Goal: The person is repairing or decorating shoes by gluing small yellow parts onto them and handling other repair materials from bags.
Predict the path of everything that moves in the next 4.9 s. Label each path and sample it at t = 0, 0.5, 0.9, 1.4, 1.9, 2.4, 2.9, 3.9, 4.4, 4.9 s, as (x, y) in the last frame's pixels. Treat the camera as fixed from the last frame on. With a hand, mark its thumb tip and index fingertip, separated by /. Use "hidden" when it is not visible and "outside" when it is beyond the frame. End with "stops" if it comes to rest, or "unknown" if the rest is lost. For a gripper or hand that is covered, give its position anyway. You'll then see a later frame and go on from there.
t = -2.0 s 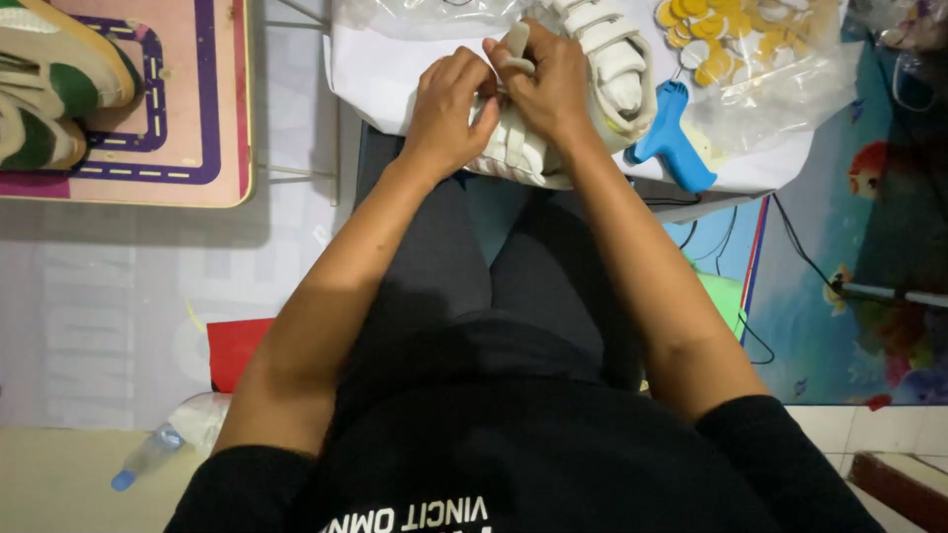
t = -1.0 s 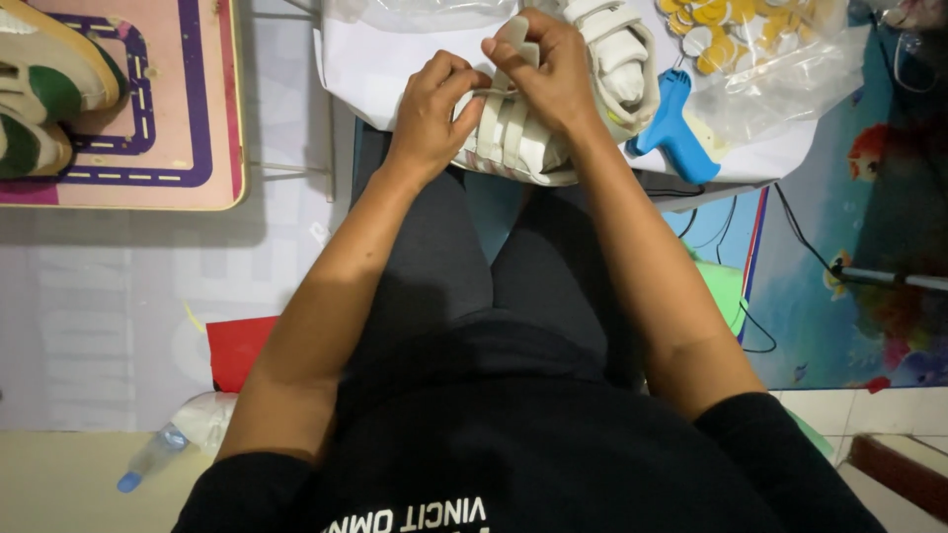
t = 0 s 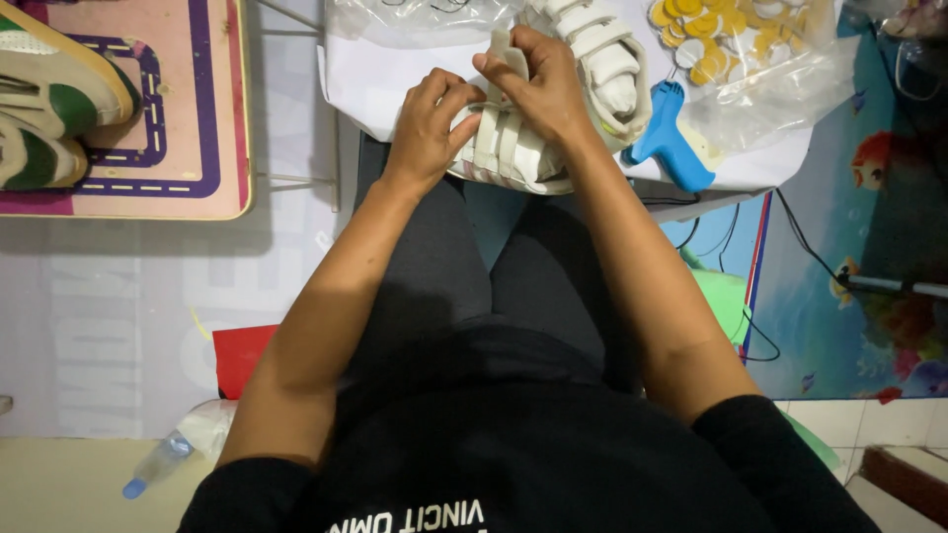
left hand: (483, 114)/(480, 96) (483, 111)/(478, 93) (483, 109)/(480, 91) (477, 109)/(476, 89) (484, 156)/(483, 122) (480, 124)/(496, 131) (478, 114)/(460, 146) (493, 142)/(486, 140) (471, 129)/(490, 131) (480, 131)/(468, 145)
right hand: (479, 56)/(505, 76) (494, 70)/(495, 70) (494, 54)/(498, 61) (498, 49)/(500, 62) (506, 40)/(504, 50) (494, 47)/(527, 75) (480, 61)/(487, 95) (468, 74)/(497, 101) (460, 98)/(480, 98) (484, 136)/(471, 113)

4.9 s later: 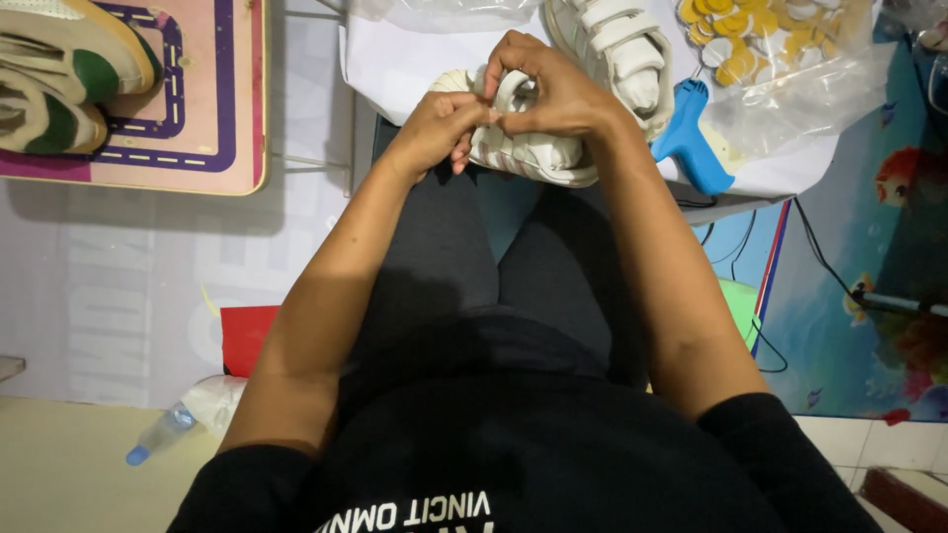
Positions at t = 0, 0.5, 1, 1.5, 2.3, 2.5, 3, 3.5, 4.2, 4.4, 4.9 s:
left hand: (497, 117)/(485, 130) (466, 65)/(494, 114) (470, 68)/(497, 122) (481, 74)/(492, 118) (502, 135)/(505, 117) (503, 133)/(503, 114) (499, 139)/(492, 114) (508, 136)/(517, 106) (502, 139)/(525, 114) (503, 139)/(524, 113) (501, 141)/(528, 106)
right hand: (501, 122)/(489, 98) (494, 66)/(508, 65) (498, 71)/(513, 67) (496, 83)/(500, 83) (512, 88)/(497, 69) (519, 87)/(500, 68) (497, 86)/(502, 62) (518, 58)/(519, 62) (553, 60)/(535, 76) stops

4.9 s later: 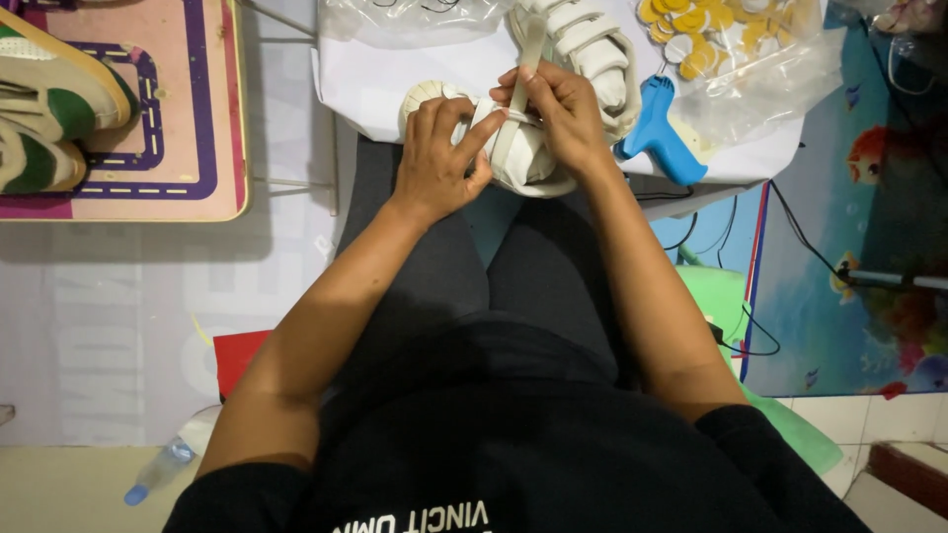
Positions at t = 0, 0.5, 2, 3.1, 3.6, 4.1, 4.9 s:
left hand: (476, 150)/(498, 113) (481, 147)/(492, 120) (488, 135)/(482, 131) (510, 171)/(490, 127) (509, 186)/(493, 124) stops
right hand: (522, 71)/(501, 82) (524, 69)/(502, 82) (525, 121)/(509, 120) (509, 118)/(511, 106) stops

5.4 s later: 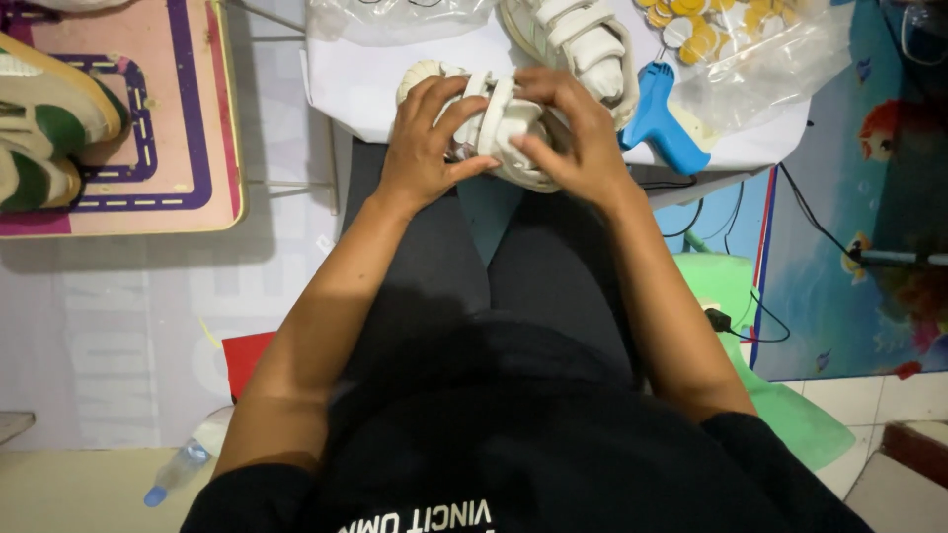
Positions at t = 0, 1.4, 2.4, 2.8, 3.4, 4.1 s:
white velcro-strap sneaker: (484, 124) (471, 86) (457, 49) stops
white velcro-strap sneaker: (578, 41) (578, 41) (577, 42) (566, 52) (564, 79) (535, 77)
left hand: (500, 158)/(483, 103) (409, 51)/(408, 32) (390, 132)/(382, 99) (453, 129)/(461, 113) (573, 80)/(595, 60) (573, 66)/(559, 59)
right hand: (513, 137)/(519, 97) (480, 174)/(507, 161) (553, 124)/(591, 93) (518, 162)/(561, 113) (566, 124)/(592, 97) (555, 111)/(576, 73)

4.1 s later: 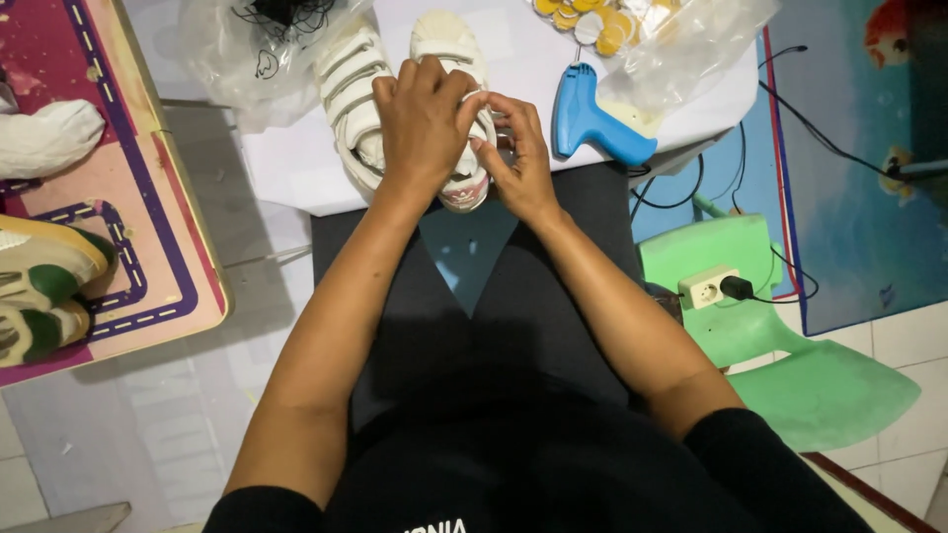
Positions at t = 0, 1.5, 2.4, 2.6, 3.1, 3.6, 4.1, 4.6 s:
left hand: (482, 93)/(467, 90) (422, 110)/(390, 67) (372, 96)/(376, 83) (373, 97)/(378, 86) (371, 97)/(378, 87) (373, 97)/(378, 86) (425, 105)/(422, 87) (427, 101)/(436, 85)
right hand: (478, 140)/(486, 99) (479, 132)/(483, 112) (478, 138)/(487, 115) (450, 130)/(460, 96) (408, 130)/(398, 92) (419, 130)/(414, 96) (432, 120)/(443, 92) (435, 128)/(503, 43)

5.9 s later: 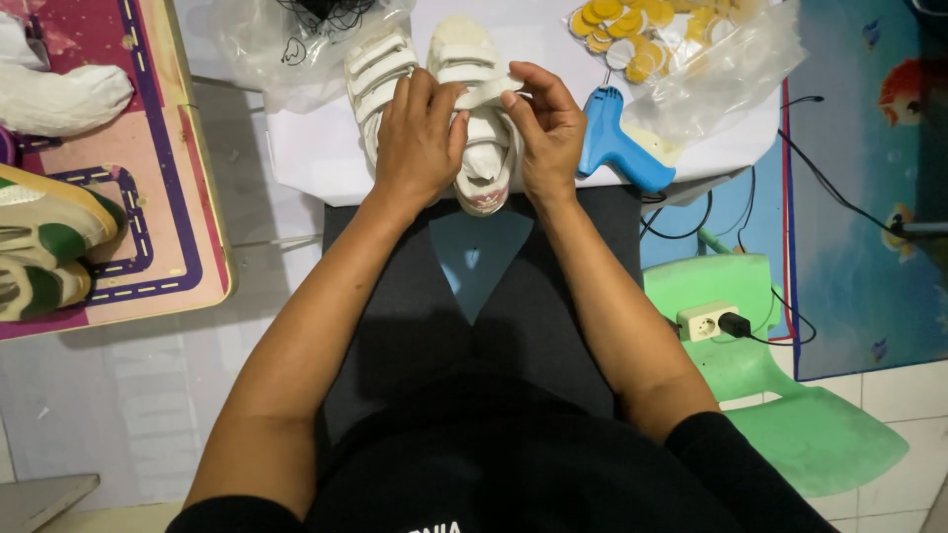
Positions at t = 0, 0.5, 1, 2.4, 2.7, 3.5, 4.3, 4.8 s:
white velcro-strap sneaker: (387, 107) (387, 107) (387, 107) (387, 107) (387, 107) (416, 113) (450, 77) (452, 90)
white velcro-strap sneaker: (474, 114) (477, 114) (477, 115) (473, 119) (475, 122) (489, 111) (524, 68) (526, 76)
left hand: (463, 115)/(457, 93) (461, 109)/(456, 83) (457, 108)/(458, 87) (441, 113)/(462, 100) (446, 159)/(440, 126) (459, 186)/(429, 169) (492, 166)/(457, 144) (465, 184)/(421, 122)
right hand: (505, 96)/(514, 68) (515, 93)/(521, 76) (521, 104)/(517, 94) (509, 117)/(516, 117) (508, 125)/(519, 122) (486, 195)/(504, 167) (498, 156)/(525, 135) (505, 166)/(530, 127)

